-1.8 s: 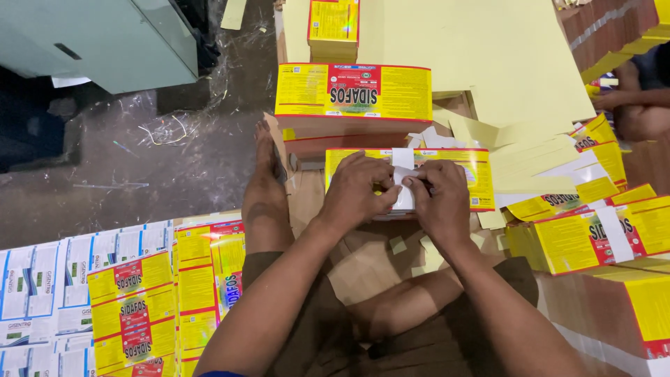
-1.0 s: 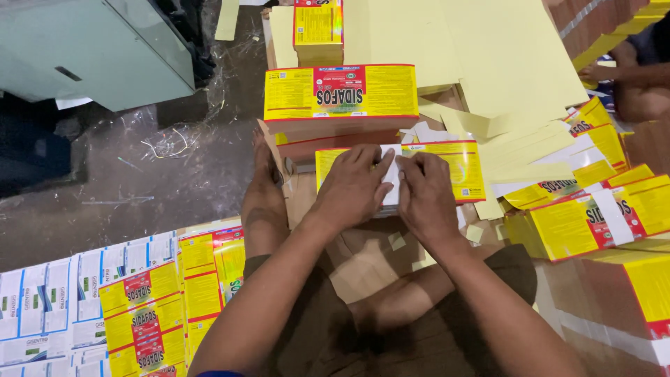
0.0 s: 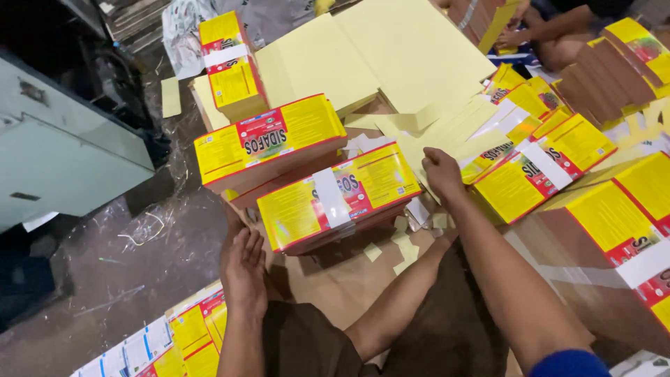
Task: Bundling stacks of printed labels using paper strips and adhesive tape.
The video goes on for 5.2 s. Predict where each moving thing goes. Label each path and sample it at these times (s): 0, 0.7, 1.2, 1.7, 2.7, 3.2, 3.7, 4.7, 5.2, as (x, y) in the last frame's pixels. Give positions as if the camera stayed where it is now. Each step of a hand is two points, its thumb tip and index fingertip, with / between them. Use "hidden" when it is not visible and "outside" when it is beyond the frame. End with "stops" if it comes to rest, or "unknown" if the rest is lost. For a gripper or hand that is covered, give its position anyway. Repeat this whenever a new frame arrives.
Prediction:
pale yellow paper strip: hidden hidden (449, 147) (379, 171) (340, 219) stops
left hand: (237, 242)/(249, 229) (267, 283)/(270, 273) (264, 284)/(267, 273) (263, 266)/(256, 256) (341, 234)/(325, 159) (354, 194)/(324, 151) (345, 141)/(331, 129) (338, 123)/(323, 122) (328, 113)/(320, 113)
right hand: (425, 160)/(426, 150) (432, 178)/(432, 176) (448, 162)/(454, 162) (397, 196)/(406, 177) (351, 246)/(353, 232) (394, 227)/(398, 208) (440, 196)/(449, 182) (454, 185)/(464, 171) (368, 129)/(356, 125)

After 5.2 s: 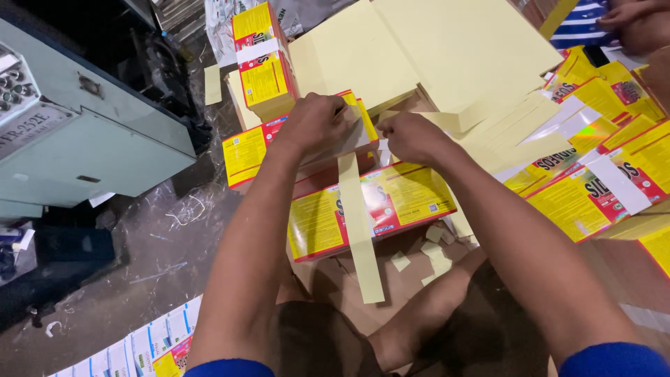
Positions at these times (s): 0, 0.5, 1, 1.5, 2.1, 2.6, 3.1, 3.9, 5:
loose stack of yellow SIDAFOS labels: (293, 136) (289, 138) (288, 138) (281, 139) (214, 166) (298, 317) (321, 272) (356, 213) (350, 349)
left hand: (348, 119)/(340, 117) (347, 119)/(338, 120) (354, 132)/(344, 120) (321, 136)/(302, 115) (188, 278)/(241, 239) (232, 346)/(246, 312) (251, 313)/(237, 297) (286, 239)/(274, 215) (359, 358)/(355, 337)
right hand: (393, 135)/(380, 129) (383, 142)/(368, 133) (359, 98)/(353, 114) (333, 113)/(334, 120) (246, 160)/(236, 156) (358, 324)/(341, 304) (418, 265)/(408, 234) (424, 208)/(433, 177) outside/(337, 370)

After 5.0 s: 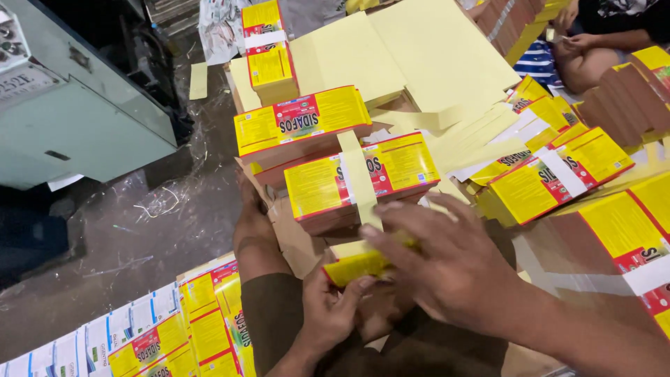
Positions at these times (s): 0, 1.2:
loose stack of yellow SIDAFOS labels: (366, 262) (385, 169)
left hand: (369, 281)/(366, 264) (295, 195)/(263, 158)
right hand: (394, 273)/(381, 225) (460, 168)/(475, 147)

